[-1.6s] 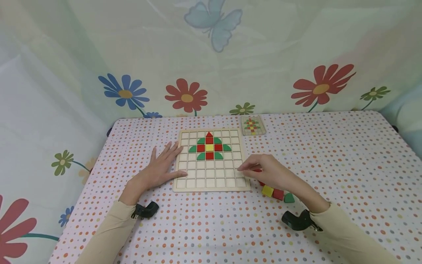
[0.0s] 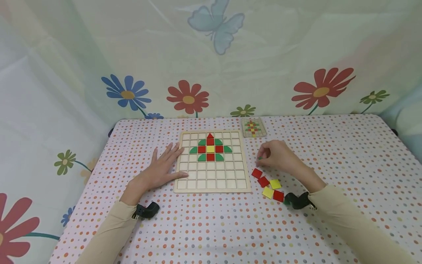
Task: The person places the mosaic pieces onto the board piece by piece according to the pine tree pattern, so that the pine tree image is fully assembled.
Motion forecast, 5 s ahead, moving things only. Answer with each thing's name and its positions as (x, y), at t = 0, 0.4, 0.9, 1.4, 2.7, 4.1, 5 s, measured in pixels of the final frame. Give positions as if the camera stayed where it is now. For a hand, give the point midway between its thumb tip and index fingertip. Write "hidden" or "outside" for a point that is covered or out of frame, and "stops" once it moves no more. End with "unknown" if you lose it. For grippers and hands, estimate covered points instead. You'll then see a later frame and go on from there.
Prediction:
green quarter-circle tile: (260, 159) (225, 159) (195, 164) (192, 167) stops
right hand: (267, 162) (234, 160) (203, 164) (199, 165) (202, 168) (265, 174) (263, 175)

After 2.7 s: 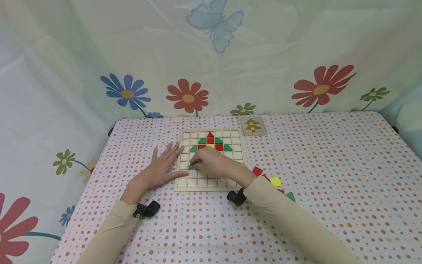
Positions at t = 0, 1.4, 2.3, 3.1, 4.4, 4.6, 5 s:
red square tile: (257, 171) (256, 170) (256, 170) (227, 158) (202, 165) stops
right hand: (202, 166) (265, 172) (264, 173) (235, 160) (208, 165) stops

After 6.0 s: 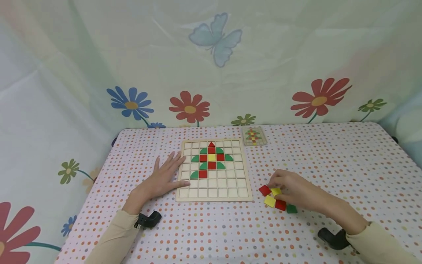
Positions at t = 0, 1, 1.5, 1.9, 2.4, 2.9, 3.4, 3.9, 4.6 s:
yellow square tile: (276, 191) (276, 190) (237, 173) (214, 171) stops
right hand: (279, 196) (282, 193) (245, 175) (222, 170) (219, 173) (218, 173) (219, 172) (245, 177) (268, 189)

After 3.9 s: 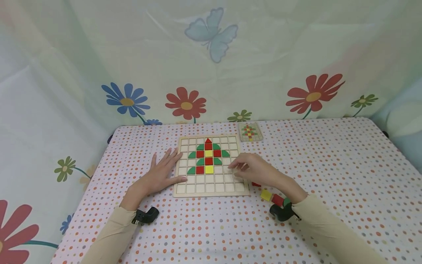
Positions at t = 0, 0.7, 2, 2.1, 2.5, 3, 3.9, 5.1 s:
red square tile: (256, 184) (257, 180) (218, 167) stops
right hand: (241, 172) (264, 184) (226, 166) (225, 167) (226, 167) (225, 167) (247, 178) (295, 204)

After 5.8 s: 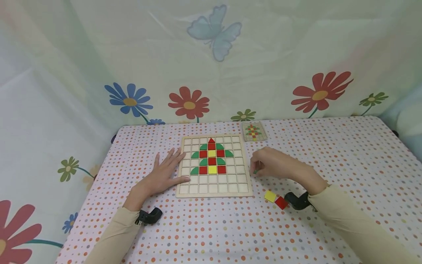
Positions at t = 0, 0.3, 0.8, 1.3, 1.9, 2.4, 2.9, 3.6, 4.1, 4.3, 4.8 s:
green quarter-circle tile: (255, 172) (233, 167) stops
red square tile: (282, 202) (282, 202) (282, 202) (282, 202) (282, 202) (281, 201) (280, 200) (280, 194) (229, 176) (215, 175) (213, 179)
right hand: (264, 178) (241, 168) (237, 168) (237, 169) (255, 177) (287, 204) (289, 204) (288, 199) (237, 176) (223, 174) (219, 177)

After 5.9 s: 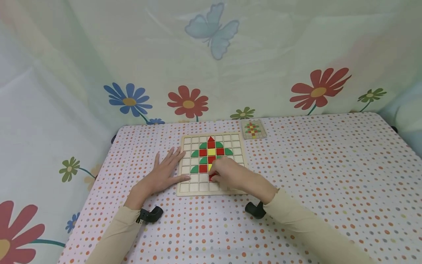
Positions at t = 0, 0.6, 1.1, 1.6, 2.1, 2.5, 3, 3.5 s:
yellow square tile: hidden (269, 193) (270, 194) (269, 195) (218, 182) (213, 186) stops
right hand: (221, 180) (273, 200) (276, 199) (273, 199) (228, 183) (219, 185) (219, 185) (224, 186)

